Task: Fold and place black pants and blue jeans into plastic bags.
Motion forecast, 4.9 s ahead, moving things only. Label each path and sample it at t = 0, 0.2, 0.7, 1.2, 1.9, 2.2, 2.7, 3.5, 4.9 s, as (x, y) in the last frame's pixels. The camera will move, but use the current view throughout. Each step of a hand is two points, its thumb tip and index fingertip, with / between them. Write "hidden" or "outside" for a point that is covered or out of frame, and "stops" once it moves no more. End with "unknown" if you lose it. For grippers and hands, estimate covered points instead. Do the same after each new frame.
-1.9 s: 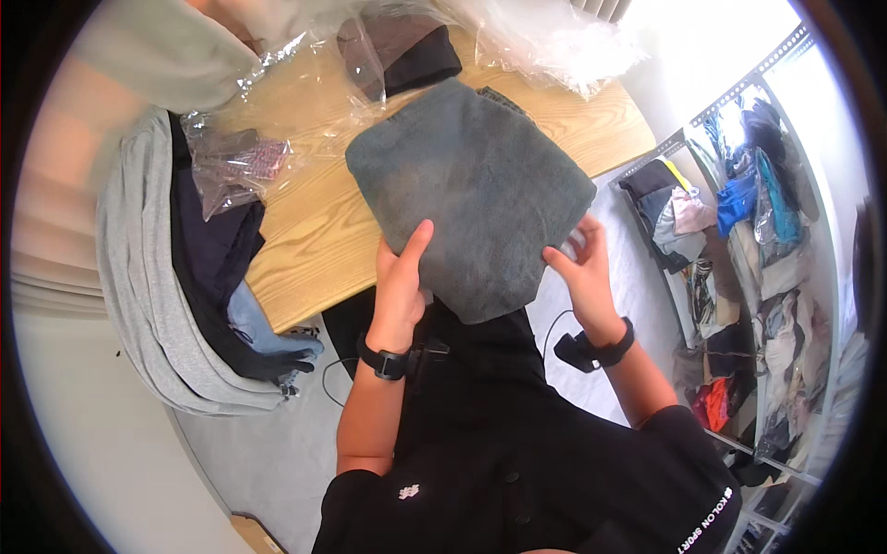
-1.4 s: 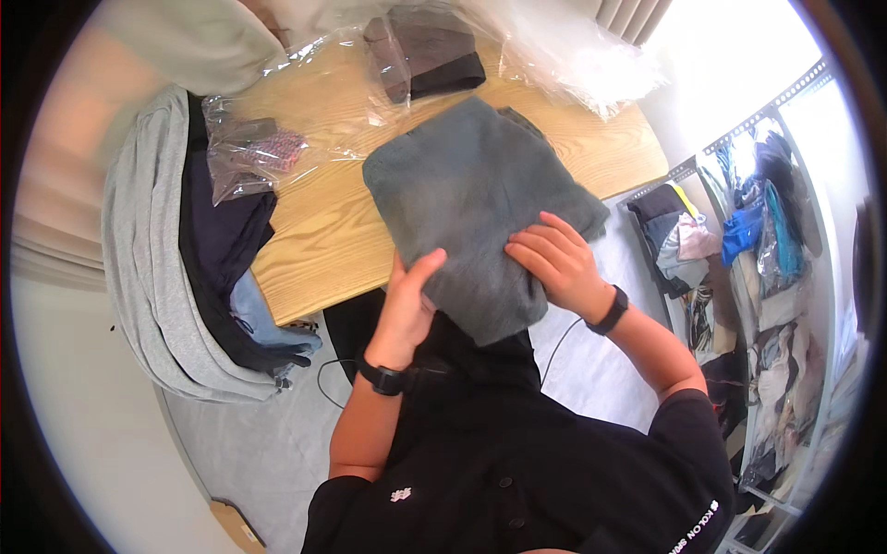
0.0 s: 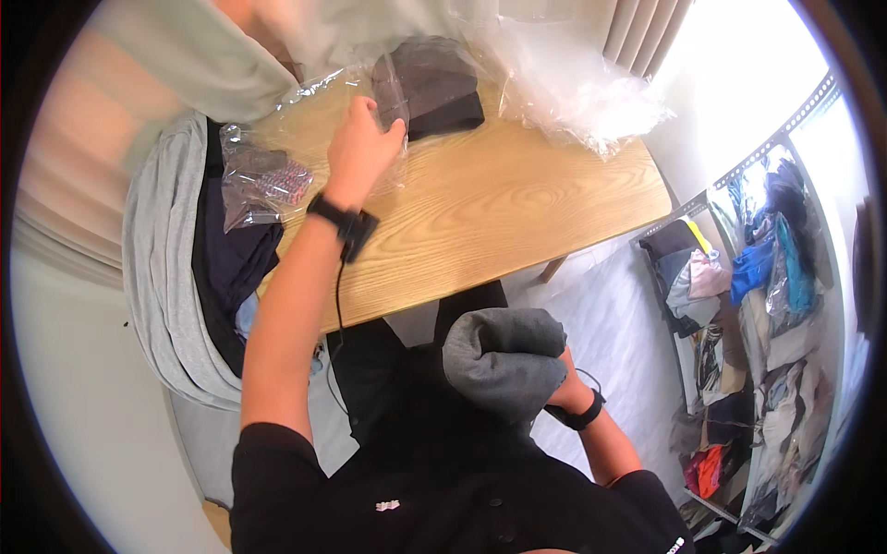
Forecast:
folded gray-blue jeans: (504, 360) (521, 365) (456, 324) (424, 276) (485, 301) (474, 281) (431, 262) (427, 262) (409, 296)
clear plastic bag: (313, 145) (295, 149) (396, 155) (399, 197) (499, 211) (493, 221) (385, 155) (381, 190) (319, 212)
left hand: (398, 130)/(380, 109) (359, 142)/(350, 120) (388, 225)/(394, 216) (493, 369)/(525, 360) (407, 338)/(421, 312) (387, 338)/(394, 308) (402, 274)/(372, 235) (356, 274)/(352, 241) (375, 293)/(389, 246)
right hand: (517, 386)/(515, 337) (527, 391)/(528, 342) (475, 347)/(497, 273) (456, 313)/(463, 292) (515, 262)/(475, 263) (514, 239)/(484, 230) (416, 228)/(469, 175) (372, 310)/(359, 269) (426, 368)/(429, 343)

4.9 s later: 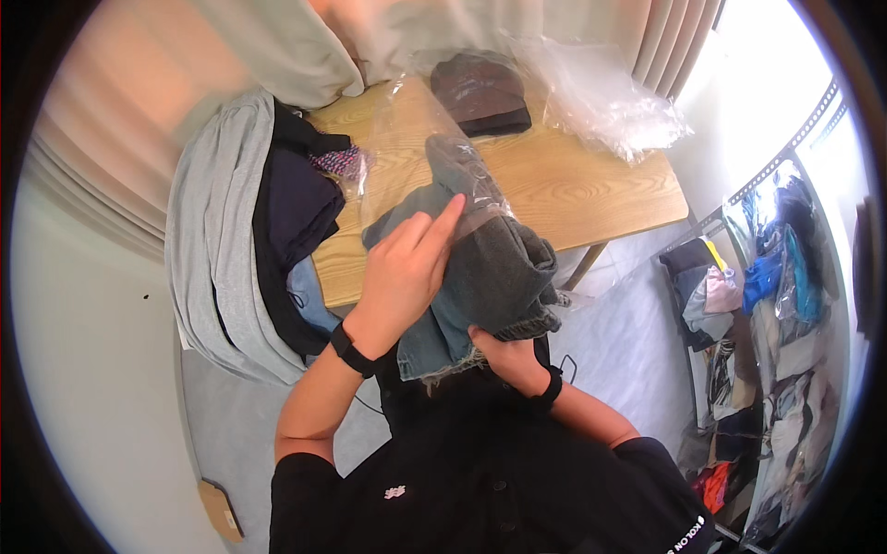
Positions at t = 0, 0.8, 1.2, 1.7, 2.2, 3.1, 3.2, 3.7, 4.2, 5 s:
folded gray-blue jeans: (464, 263) (481, 225) (454, 225) (441, 224) (430, 235) (419, 230) (427, 223) (459, 232) (429, 209) (404, 240)
clear plastic bag: (423, 159) (453, 180) (431, 175) (411, 180) (381, 224) (393, 194) (406, 190) (452, 205) (417, 189) (393, 233)
left hand: (442, 249)/(464, 203) (427, 291)/(428, 262) (401, 272)/(388, 252) (400, 279)/(397, 248) (445, 279)/(435, 253) (500, 278)/(528, 253) (512, 283)/(542, 257) (410, 292)/(400, 264) (403, 299)/(406, 275) (450, 271)/(455, 221)
right hand: (473, 330)/(478, 308) (510, 258)/(516, 235) (481, 264)/(474, 255) (456, 249)/(444, 245) (491, 228)/(481, 223) (463, 301)/(471, 271) (468, 294)/(479, 265) (504, 253)/(490, 245) (487, 230)/(473, 222) (457, 273)/(460, 247)

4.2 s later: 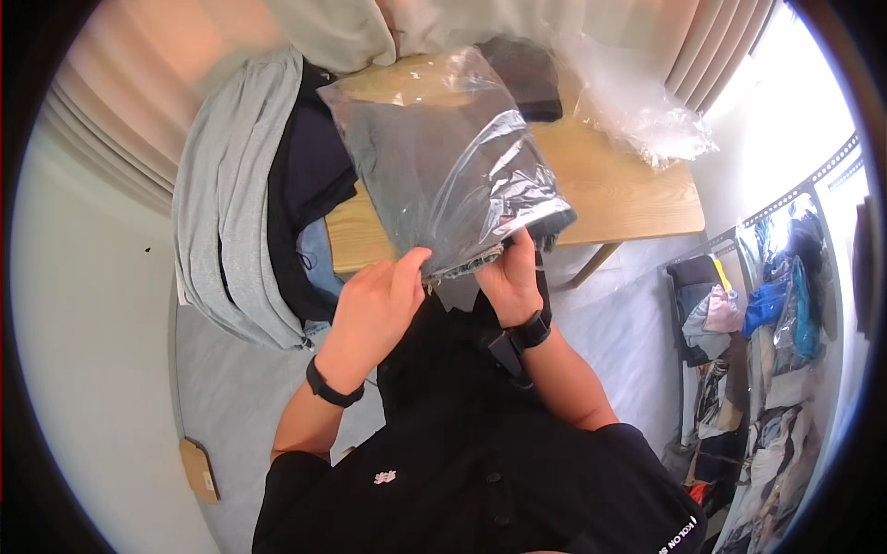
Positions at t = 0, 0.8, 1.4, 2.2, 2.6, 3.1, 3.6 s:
folded gray-blue jeans: (450, 183) (421, 211) (426, 217) (460, 202) (481, 179) (504, 71) (508, 70)
clear plastic bag: (443, 159) (412, 202) (422, 213) (460, 205) (486, 181) (503, 78) (507, 76)
left hand: (416, 271)/(423, 246) (465, 247)/(477, 197) (506, 242)/(523, 201) (454, 324)/(462, 283) (411, 282)/(400, 253) (402, 233)/(398, 224) (399, 233)/(394, 227)
right hand: (507, 211)/(494, 202) (472, 251)/(477, 225) (479, 245)/(481, 221) (522, 218)/(514, 215) (548, 208)/(545, 199) (532, 99)/(532, 98) (528, 110)/(536, 105)

